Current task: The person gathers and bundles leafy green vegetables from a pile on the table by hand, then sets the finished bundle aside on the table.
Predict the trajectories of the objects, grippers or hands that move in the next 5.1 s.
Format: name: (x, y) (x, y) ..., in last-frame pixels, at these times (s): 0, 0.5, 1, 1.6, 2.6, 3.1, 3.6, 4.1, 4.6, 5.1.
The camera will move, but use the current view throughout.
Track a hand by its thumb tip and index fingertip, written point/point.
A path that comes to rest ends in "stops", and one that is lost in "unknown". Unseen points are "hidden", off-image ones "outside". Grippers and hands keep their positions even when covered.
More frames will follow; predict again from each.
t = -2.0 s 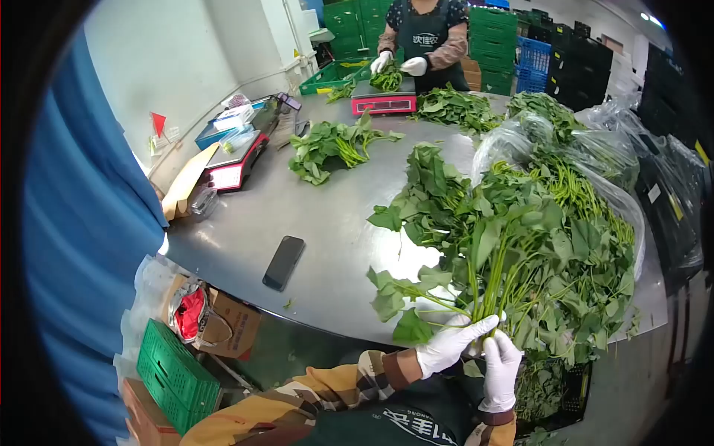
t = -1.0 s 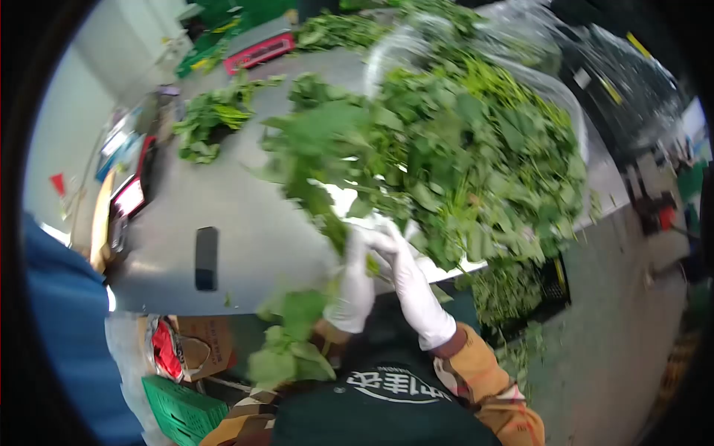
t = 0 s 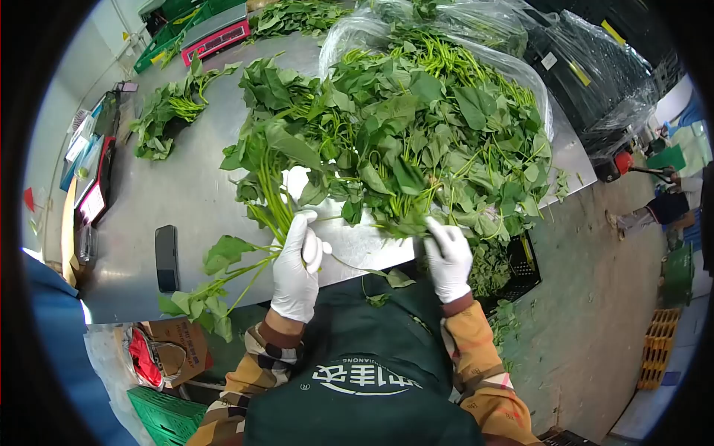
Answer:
bunch of leafy greens: (271, 187) (286, 191) (277, 194) (281, 198) (284, 202) (301, 203) (305, 199) (306, 210) (308, 201) (256, 195)
left hand: (300, 219)/(315, 217) (312, 222)/(324, 217) (306, 228)/(318, 227) (310, 228)/(318, 227) (308, 228)/(318, 227) (348, 239)/(345, 229) (344, 238)/(347, 222) (342, 241)/(344, 231) (334, 235)/(340, 227) (284, 216)/(294, 215)
right hand: (430, 238)/(433, 219) (520, 231)/(536, 213) (396, 201)/(410, 203) (462, 204)/(456, 201) (414, 195)/(419, 193) (364, 247)/(370, 235) (429, 222)/(422, 217) (362, 255)/(363, 244) (363, 266)/(370, 256) (384, 216)/(395, 210)

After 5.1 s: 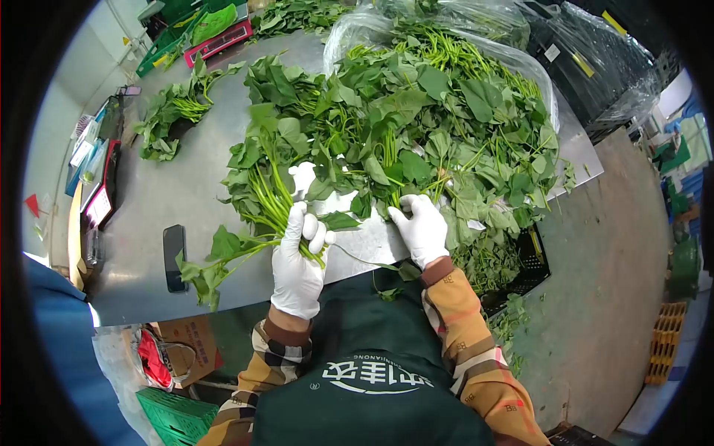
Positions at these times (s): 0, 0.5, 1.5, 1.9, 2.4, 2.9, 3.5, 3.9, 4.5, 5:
bunch of leafy greens: (266, 190) (274, 186) (278, 192) (265, 202) (242, 214) (233, 222) (236, 221) (263, 215) (277, 216) (284, 215)
handful of leafy stems: (388, 151) (426, 137) (419, 109) (369, 131) (374, 157) (395, 118) (384, 29) (340, 87) (279, 169) hidden
left hand: (294, 210)/(305, 208) (301, 208)/(315, 197) (313, 213)/(322, 208) (299, 213)/(307, 210) (282, 214)/(289, 215) (275, 215)/(279, 222) (280, 218)/(285, 217) (307, 221)/(314, 210) (329, 237)/(333, 215) (352, 251)/(350, 241)
right hand: (394, 209)/(405, 204) (455, 194)/(447, 194) (452, 208)/(443, 210) (440, 209)/(433, 217) (434, 210)/(437, 214) (479, 168)/(470, 174) (483, 102)/(486, 119) (418, 180)/(413, 170) (370, 257)/(362, 243) (340, 214)/(342, 193)

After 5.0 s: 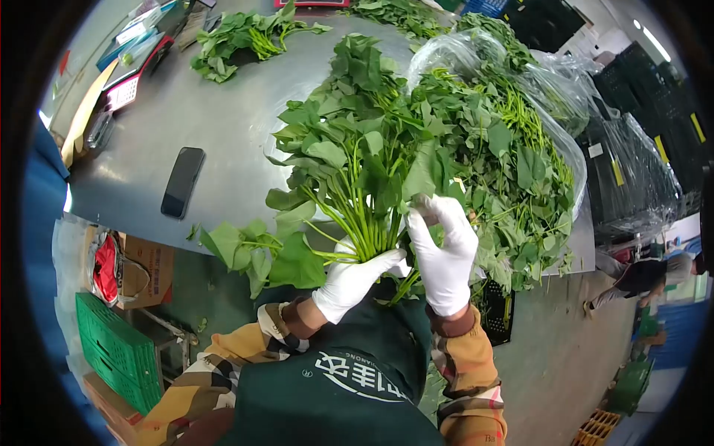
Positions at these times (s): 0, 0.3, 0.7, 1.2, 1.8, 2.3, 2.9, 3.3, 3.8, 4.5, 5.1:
bunch of leafy greens: (351, 195) (357, 196) (358, 196) (366, 206) (371, 188) (326, 188) (340, 203) (302, 168) (315, 173) (311, 163) (342, 175)
left hand: (399, 256)/(400, 246) (400, 256)/(393, 247) (404, 257)/(400, 250) (409, 266)/(400, 258) (357, 242)/(350, 236) (347, 211)/(353, 209) (380, 240)/(385, 235) (327, 201)/(334, 190) (343, 207)/(350, 200) (340, 198)/(343, 192) (375, 236)/(372, 224)
right hand: (409, 219)/(422, 202) (413, 222)/(420, 203) (424, 230)/(434, 215) (425, 247)/(439, 226) (477, 251)/(466, 246) (399, 293)/(398, 298) (414, 267)/(413, 267) (448, 187)/(460, 178) (493, 190)/(495, 187) (527, 174)/(533, 158) (438, 209)/(448, 159)

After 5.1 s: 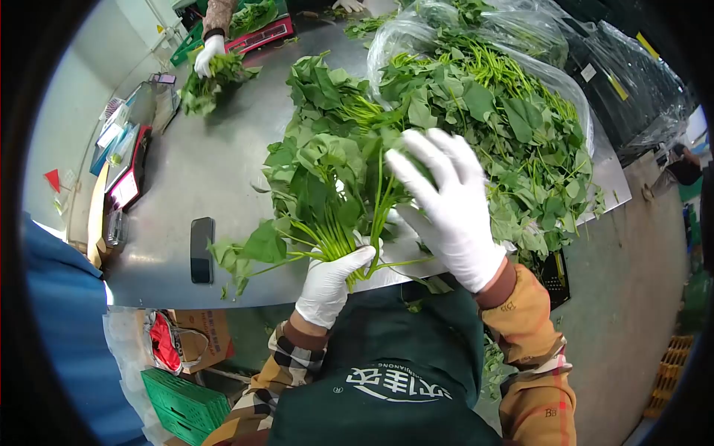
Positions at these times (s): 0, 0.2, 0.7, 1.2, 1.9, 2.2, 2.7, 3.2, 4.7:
bunch of leafy greens: (318, 206) (311, 203) (257, 201) (281, 195) (292, 195) (300, 191) (314, 195) (312, 198) (331, 206)
left hand: (369, 253)/(363, 242) (353, 239)/(345, 229) (298, 208)/(298, 204) (310, 232)/(310, 213) (319, 227)/(318, 214) (331, 227)/(332, 214) (358, 230)/(352, 216) (357, 227)/(361, 216) (362, 243)/(367, 230)
right hand: (416, 209)/(397, 158) (399, 227)/(399, 204) (413, 319)/(419, 313) (408, 157)/(417, 157) (492, 177)/(486, 181) (464, 199)/(457, 202) (414, 221)/(418, 208) (388, 224)/(382, 220) (392, 266)/(393, 263)

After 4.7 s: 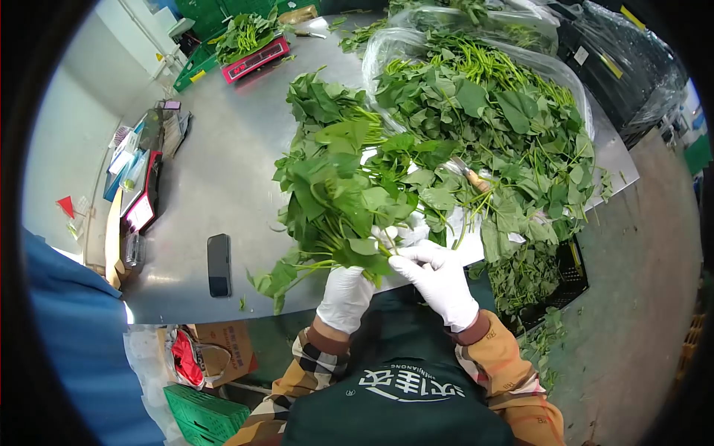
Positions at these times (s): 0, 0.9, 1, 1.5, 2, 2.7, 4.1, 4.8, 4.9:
bunch of leafy greens: (335, 212) (357, 236) (356, 237) (220, 239) (228, 232) (322, 204) (266, 217) (264, 225) (262, 223)
left hand: (367, 245)/(371, 232) (381, 287)/(399, 280) (368, 288)/(384, 284) (235, 281)/(236, 287) (256, 247)/(262, 243) (349, 239)/(360, 231) (289, 219)/(296, 213) (299, 217)/(306, 219) (299, 215)/(305, 218)
right hand: (397, 264)/(398, 262) (402, 228)/(405, 219) (399, 231)/(403, 219) (480, 136)/(470, 143) (406, 140)/(407, 144) (409, 139)/(397, 140) (336, 249)/(329, 238) (357, 142)/(352, 99) (358, 140)/(352, 105)

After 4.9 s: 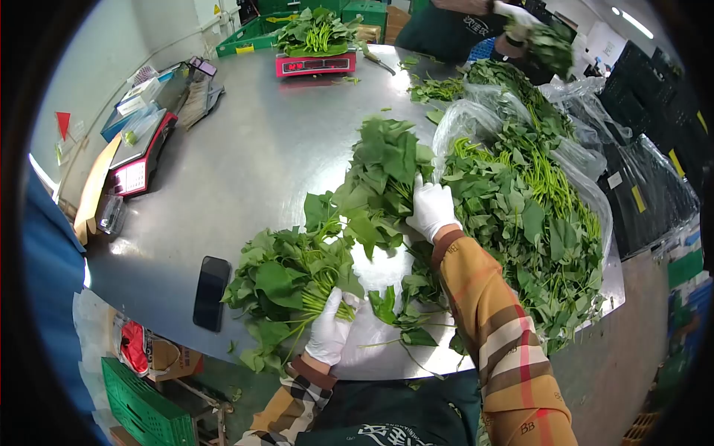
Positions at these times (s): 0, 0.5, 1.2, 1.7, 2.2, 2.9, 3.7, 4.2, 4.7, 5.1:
bunch of leafy greens: (290, 284) (288, 283) (340, 322) (381, 338) (387, 342) (387, 333) (367, 343) (405, 346) (395, 337) (395, 341)
loose heap of leafy greens: (387, 169) (454, 186) (465, 279) stops
left hand: (336, 290)/(344, 296) (328, 288)/(334, 298) (376, 343)/(385, 332) (410, 363)/(421, 360) (416, 368)/(423, 346) (411, 389)/(416, 379) (379, 365)/(395, 357) (443, 378)/(444, 363) (420, 378)/(424, 373) (424, 373)/(428, 364)
right hand: (411, 218)/(419, 179) (494, 248)/(472, 243) (434, 361)/(431, 341) (440, 364)/(433, 353) (443, 367)/(451, 351) (547, 324)/(550, 322) (555, 325)/(549, 320) (481, 369)/(477, 361) (496, 311)/(488, 313) (556, 333)/(548, 326)

